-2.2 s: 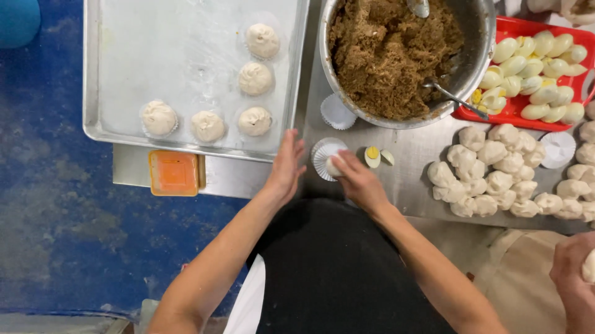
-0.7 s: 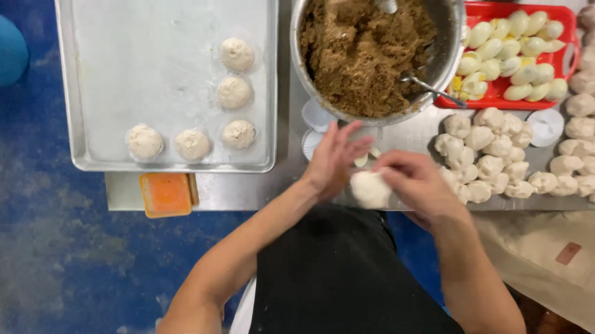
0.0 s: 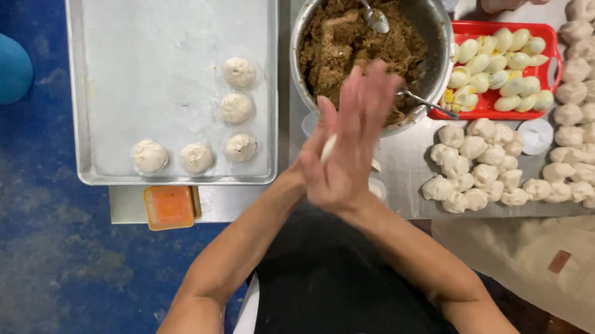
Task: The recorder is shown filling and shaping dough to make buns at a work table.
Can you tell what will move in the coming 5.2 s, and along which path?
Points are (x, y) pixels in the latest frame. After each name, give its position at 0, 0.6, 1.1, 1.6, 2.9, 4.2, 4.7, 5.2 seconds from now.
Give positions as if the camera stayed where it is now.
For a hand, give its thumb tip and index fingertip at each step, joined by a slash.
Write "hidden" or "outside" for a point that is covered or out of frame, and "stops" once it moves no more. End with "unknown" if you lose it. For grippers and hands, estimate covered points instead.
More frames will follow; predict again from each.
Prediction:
dough piece shaped into a filled bun: (329, 148) (356, 161) (351, 156) (336, 184) (332, 143) (318, 113) (328, 114) (327, 112)
metal filling spoon: (425, 103) (425, 103) (425, 103) (414, 95) (383, 116) (380, 109) (367, 110) (392, 94)
left hand: (318, 111)/(364, 76) (348, 150)/(359, 151) (362, 171)/(369, 160) (331, 168)/(345, 172) (333, 142)/(338, 134) (324, 106)/(320, 97) (337, 109)/(334, 97) (332, 112)/(331, 96)
right hand: (307, 153)/(358, 87) (391, 138)/(387, 133) (378, 142)/(380, 100) (423, 110)/(443, 86) (403, 122)/(393, 124) (399, 148)/(397, 130) (379, 153)/(376, 130) (400, 137)/(399, 115)

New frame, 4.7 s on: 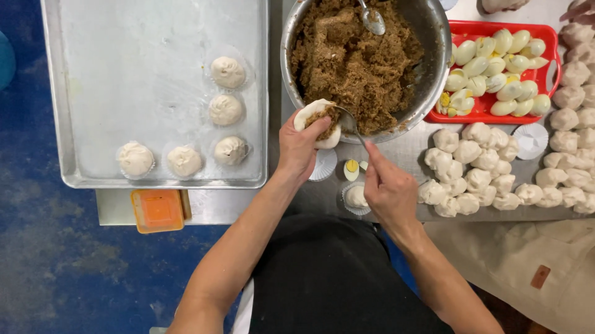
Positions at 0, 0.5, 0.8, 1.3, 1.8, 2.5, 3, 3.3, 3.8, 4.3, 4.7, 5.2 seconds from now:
dough piece shaped into a filled bun: (318, 123) (317, 122) (313, 128) (310, 153) (324, 177) (334, 166) (336, 170) (336, 171) (332, 149) (342, 162) (343, 166) (347, 172)
metal filling spoon: (355, 130) (379, 117) (374, 129) (380, 148) stops
boiled egg wedge: (351, 170) (351, 170) (351, 170) (351, 170) (344, 171) (350, 173) (331, 180) (334, 185) (331, 164) (333, 182) (336, 178) hidden
left hand: (327, 119)/(324, 106) (322, 123)/(321, 106) (322, 130)/(318, 112) (311, 153)/(317, 142) (330, 180)/(331, 170) (339, 164)/(344, 157) (342, 176)/(345, 155) (345, 185)/(351, 155) (345, 159)/(332, 134) (350, 180)/(348, 151) (351, 173)/(353, 147) (350, 174)/(362, 155)
right hand: (369, 165)/(366, 142) (391, 150)/(391, 128) (387, 142)/(383, 131) (373, 173)/(377, 164) (344, 170)/(352, 163) (359, 178)/(356, 164) (355, 183)/(351, 173) (349, 171)/(350, 162) (355, 167)/(360, 160) (365, 173)/(374, 163) (365, 173)/(368, 165) (361, 182)/(368, 172)

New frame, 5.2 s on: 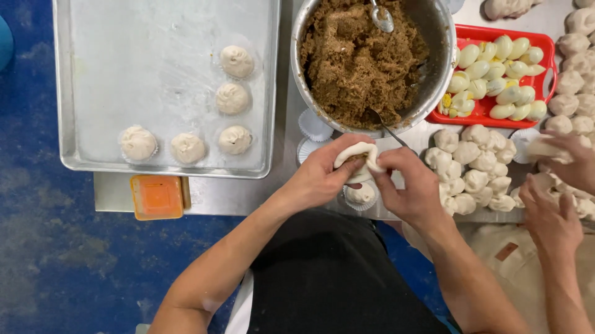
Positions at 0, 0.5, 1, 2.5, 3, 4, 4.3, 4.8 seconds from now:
dough piece shaped into a filled bun: (358, 160) (357, 148) (354, 152) (347, 171) (341, 155) (332, 151) (320, 160) (306, 178)
left hand: (362, 161)/(374, 143) (349, 150)/(351, 121) (344, 151)/(355, 131) (342, 148)/(374, 148) (317, 140)/(349, 136) (300, 134)/(339, 129) (275, 147)/(282, 142) (269, 137)/(288, 135)
right hand: (371, 170)/(379, 160) (368, 162)/(373, 151) (355, 168)/(363, 146) (359, 180)/(362, 164) (357, 164)/(363, 153) (328, 177)/(336, 132) (321, 172)/(317, 152) (302, 192)/(302, 162)

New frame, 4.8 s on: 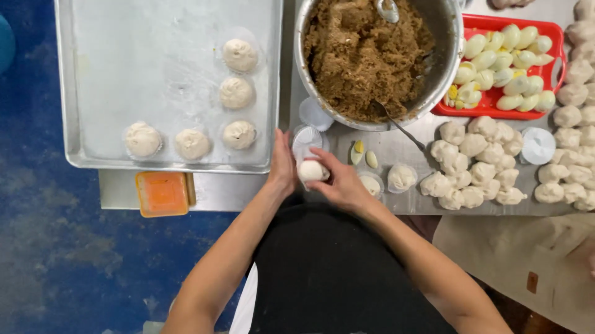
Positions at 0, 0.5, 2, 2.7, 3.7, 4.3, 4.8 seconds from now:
pleated white bun in paper liner: (370, 185) (370, 185) (49, 117) (78, 93) (105, 92) stops
dough piece shaped into a filled bun: (312, 171) (323, 179) (79, 146) (83, 128) (97, 127) (109, 136) (109, 136)
pleated white bun in paper liner: (402, 177) (400, 175) (102, 94) (128, 98) (128, 98) (128, 98) hidden
pleated white bun in paper liner: (236, 93) (236, 93) (236, 93) (215, 92) (127, 96) (168, 105) (179, 105)
pleated white bun in paper liner: (240, 55) (240, 55) (240, 55) (240, 55) (254, 91) (264, 93) (264, 93)
left hand: (274, 131)/(294, 129) (313, 169)/(318, 173) (79, 113)/(95, 122) (81, 95)/(79, 83) (68, 126)/(86, 120) (66, 191)/(61, 175) (70, 300)/(69, 286)
right hand: (309, 185)/(309, 155) (385, 172)/(389, 156) (128, 113)/(87, 73) (198, 84)/(194, 60) (225, 100)/(225, 86) (179, 118)/(159, 89) (106, 108)/(87, 73)

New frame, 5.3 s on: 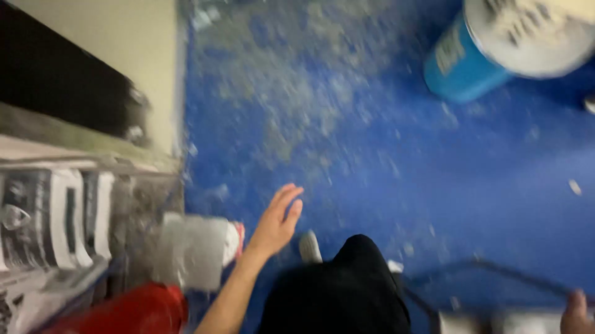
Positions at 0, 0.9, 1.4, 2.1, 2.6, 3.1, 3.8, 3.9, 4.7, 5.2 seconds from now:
left hand: (300, 203)/(300, 188) outside outside outside outside outside outside outside outside outside

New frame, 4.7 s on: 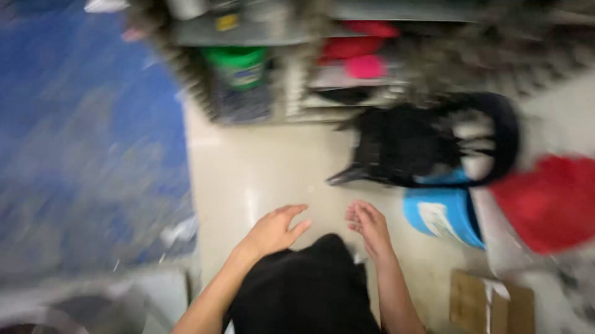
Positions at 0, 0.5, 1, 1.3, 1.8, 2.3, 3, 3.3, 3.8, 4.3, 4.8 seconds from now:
left hand: (308, 223)/(305, 206) (117, 201)/(123, 190) outside outside outside outside outside outside outside outside outside
right hand: (358, 207)/(353, 204) (201, 168)/(203, 168) outside outside outside outside outside outside outside outside outside

